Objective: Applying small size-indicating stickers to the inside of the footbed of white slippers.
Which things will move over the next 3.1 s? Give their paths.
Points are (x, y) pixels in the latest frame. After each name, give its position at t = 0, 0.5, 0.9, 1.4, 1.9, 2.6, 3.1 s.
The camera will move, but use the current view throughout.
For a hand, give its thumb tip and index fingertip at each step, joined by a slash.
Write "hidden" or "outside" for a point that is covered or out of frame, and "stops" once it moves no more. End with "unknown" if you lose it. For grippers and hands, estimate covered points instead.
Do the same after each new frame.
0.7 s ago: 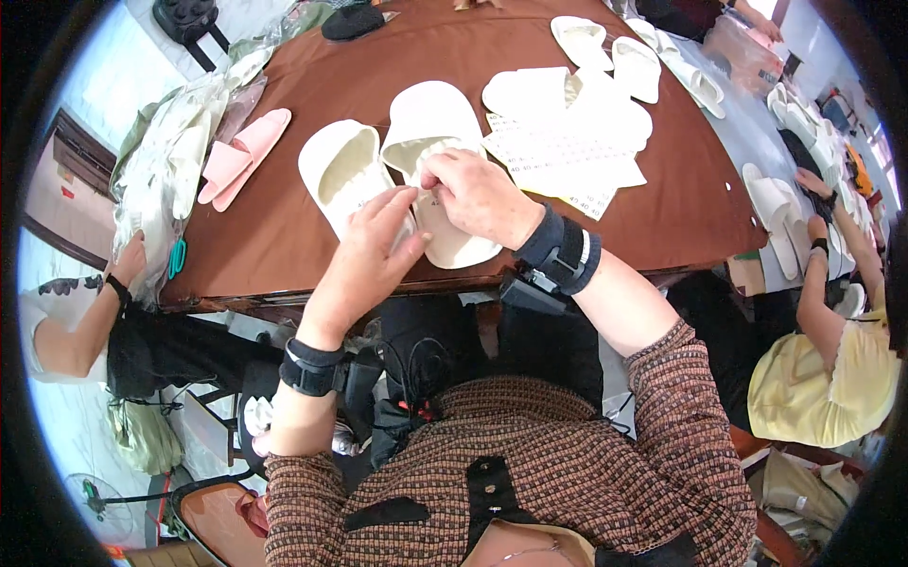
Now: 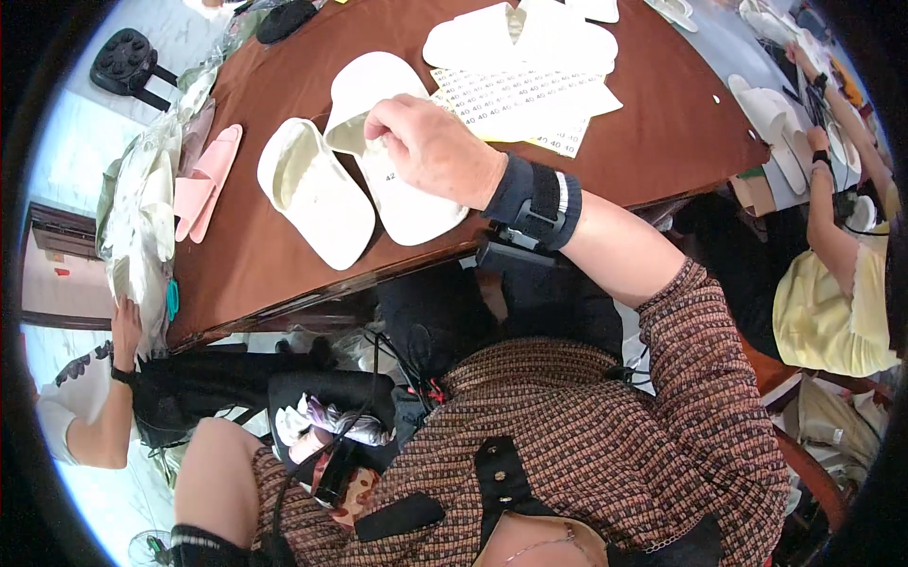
left hand: (153, 351)/(159, 337) (144, 342)/(144, 329) (174, 313)/(180, 306) (151, 307)/(159, 296) (175, 275)/(178, 252) (194, 327)/(187, 298) (172, 442)/(176, 385)
right hand: (385, 136)/(377, 132) (378, 133)/(368, 129) (404, 129)/(392, 125) (390, 140)/(374, 131) (400, 142)/(385, 134) (390, 146)/(374, 141) (395, 129)/(384, 122)

